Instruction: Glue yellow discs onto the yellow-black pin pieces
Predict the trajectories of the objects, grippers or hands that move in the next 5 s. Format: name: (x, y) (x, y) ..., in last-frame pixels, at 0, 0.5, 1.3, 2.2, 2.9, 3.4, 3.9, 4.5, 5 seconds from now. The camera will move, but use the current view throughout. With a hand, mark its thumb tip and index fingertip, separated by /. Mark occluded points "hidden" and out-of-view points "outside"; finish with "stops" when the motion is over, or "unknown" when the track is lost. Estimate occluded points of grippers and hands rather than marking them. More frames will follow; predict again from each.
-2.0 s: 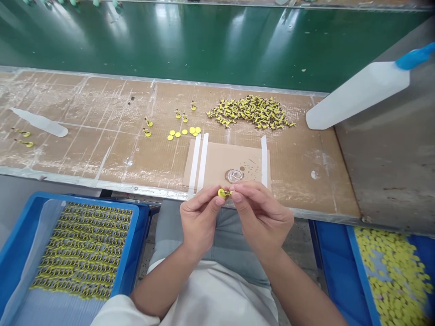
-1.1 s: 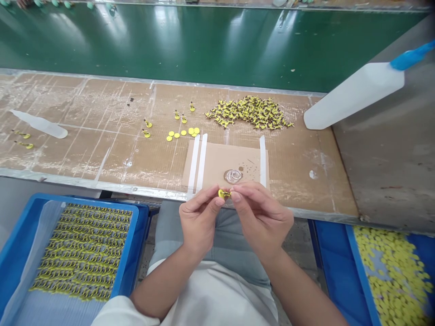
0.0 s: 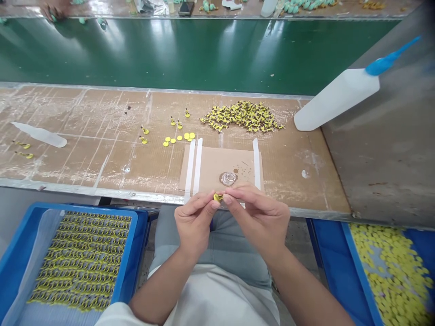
yellow disc: (216, 197) (219, 198) (227, 207) (223, 235) (207, 217) (213, 232) (203, 224) (162, 161) (159, 143)
yellow-black pin piece: (220, 197) (222, 197) (229, 203) (225, 230) (220, 229) (217, 229) (204, 219) (163, 156) (159, 139)
left hand: (218, 202)/(213, 194) (220, 201)/(215, 192) (229, 212)/(221, 204) (226, 240)/(215, 219) (211, 210)/(209, 203) (216, 244)/(195, 200) (208, 239)/(185, 196) (107, 204)/(115, 183) unknown
right hand: (226, 200)/(228, 194) (228, 196)/(229, 192) (237, 205)/(239, 200) (228, 226)/(228, 221) (212, 206)/(210, 205) (215, 223)/(215, 219) (204, 213)/(205, 204) (160, 153)/(167, 149) (158, 130)/(158, 130)

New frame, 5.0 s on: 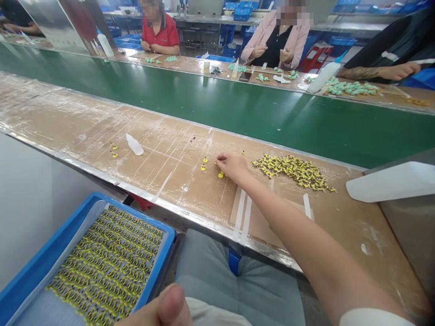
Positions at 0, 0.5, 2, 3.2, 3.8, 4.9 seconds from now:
yellow disc: (224, 173) (217, 161) stops
yellow-black pin piece: (225, 171) (217, 158) stops
yellow disc: (221, 175) (221, 175) (264, 269) (301, 296) (277, 264) (256, 236)
right hand: (219, 161)/(217, 160) (222, 163)/(221, 160) (276, 279)/(276, 264) (328, 324)/(334, 307) (332, 257)/(331, 246) (303, 191)/(306, 190)

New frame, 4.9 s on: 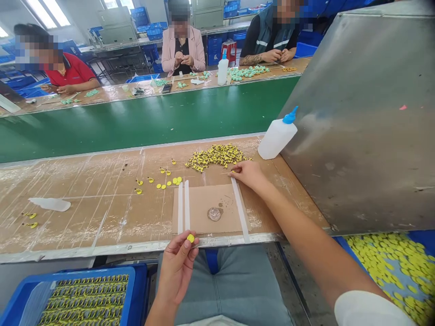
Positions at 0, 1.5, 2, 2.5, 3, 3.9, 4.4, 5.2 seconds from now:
yellow disc: (190, 238) (192, 234) (189, 220) (188, 219) (188, 219) (188, 219) (188, 222) (197, 234)
yellow-black pin piece: (230, 174) (236, 181) (217, 201) (212, 209) (210, 210) (211, 209) (220, 207) (200, 233)
left hand: (191, 240)/(188, 232) (191, 236)/(188, 226) (189, 222)/(187, 215) (188, 220)/(187, 213) (187, 221)/(187, 213) (186, 220)/(187, 212) (187, 225)/(185, 216) (197, 237)/(194, 229)
right hand: (229, 174)/(232, 172) (236, 178)/(237, 174) (219, 200)/(220, 196) (217, 210)/(213, 207) (216, 211)/(211, 208) (216, 209)/(210, 207) (222, 207)/(224, 203) (208, 235)/(207, 228)

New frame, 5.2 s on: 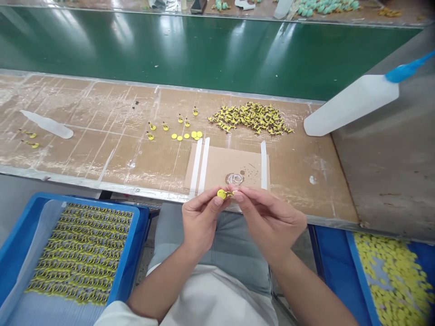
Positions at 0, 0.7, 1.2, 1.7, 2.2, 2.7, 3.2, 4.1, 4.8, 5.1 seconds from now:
yellow disc: (222, 194) (221, 193) (222, 192) (222, 195) (222, 197) (223, 205) (226, 212) (233, 239) stops
yellow-black pin piece: (229, 194) (227, 193) (227, 192) (227, 194) (226, 197) (226, 203) (228, 208) (234, 234) stops
left hand: (221, 196)/(218, 187) (221, 196)/(218, 187) (222, 196)/(218, 187) (223, 199)/(219, 190) (224, 203)/(219, 194) (225, 208)/(218, 200) (227, 215)/(220, 208) (239, 252)/(190, 186) (240, 249)/(188, 186) (239, 250)/(183, 194)
right hand: (236, 197)/(242, 190) (234, 197)/(240, 189) (234, 197)/(239, 190) (234, 198)/(238, 192) (232, 199)/(236, 194) (231, 200)/(233, 196) (233, 206)/(232, 198) (231, 230)/(231, 218) stops

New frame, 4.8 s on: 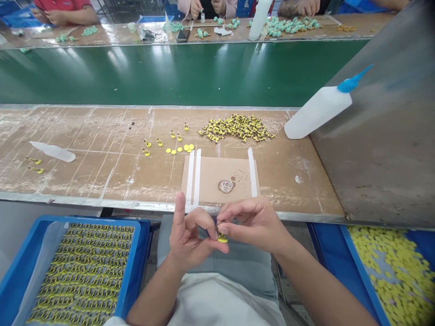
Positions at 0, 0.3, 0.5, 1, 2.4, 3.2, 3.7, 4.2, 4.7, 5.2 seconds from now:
yellow disc: (222, 240) (220, 239) (219, 237) (218, 236) (219, 241) (205, 243) (171, 181) (155, 152) stops
yellow-black pin piece: (222, 235) (220, 235) (219, 233) (218, 231) (220, 237) (205, 238) (170, 177) (154, 149) stops
yellow disc: (168, 150) (168, 150) (168, 150) (168, 150) (168, 150) (168, 150) hidden hidden hidden (166, 220)
left hand: (228, 249)/(178, 196) (228, 249)/(173, 203) (226, 248)/(177, 204) (225, 246)/(183, 203) (220, 249)/(176, 218) (207, 258)/(169, 204) unknown
right hand: (220, 232)/(217, 222) (218, 234)/(219, 220) (217, 232)/(219, 216) (216, 231)/(220, 215) (223, 236)/(220, 227) (207, 235)/(207, 228) (159, 150)/(157, 150) (163, 151)/(167, 147) (164, 155)/(163, 150) (176, 228)/(143, 229)

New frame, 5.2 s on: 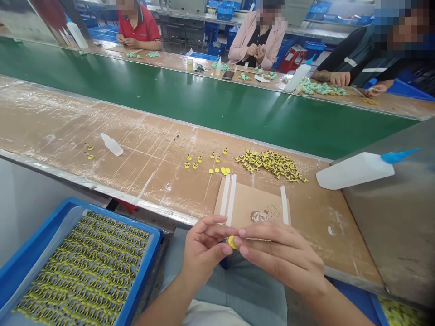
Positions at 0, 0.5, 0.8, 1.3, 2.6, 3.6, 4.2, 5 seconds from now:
yellow disc: (232, 242) (251, 250) (251, 246) (224, 219) (231, 215) (244, 202) stops
yellow-black pin piece: hidden hidden hidden hidden (294, 181) (274, 206) (267, 212) (270, 213)
left hand: (230, 249)/(224, 218) (254, 259)/(239, 225) (250, 251)/(236, 224) (224, 220)/(215, 210) (230, 217)/(223, 208) (246, 205)/(241, 196) stops
right hand: (252, 254)/(238, 248) (269, 265)/(262, 260) (268, 266)/(262, 261) (275, 176)/(279, 177) (296, 185)/(293, 180) (277, 208)/(278, 204) (269, 211)/(270, 209) (272, 213)/(272, 208)

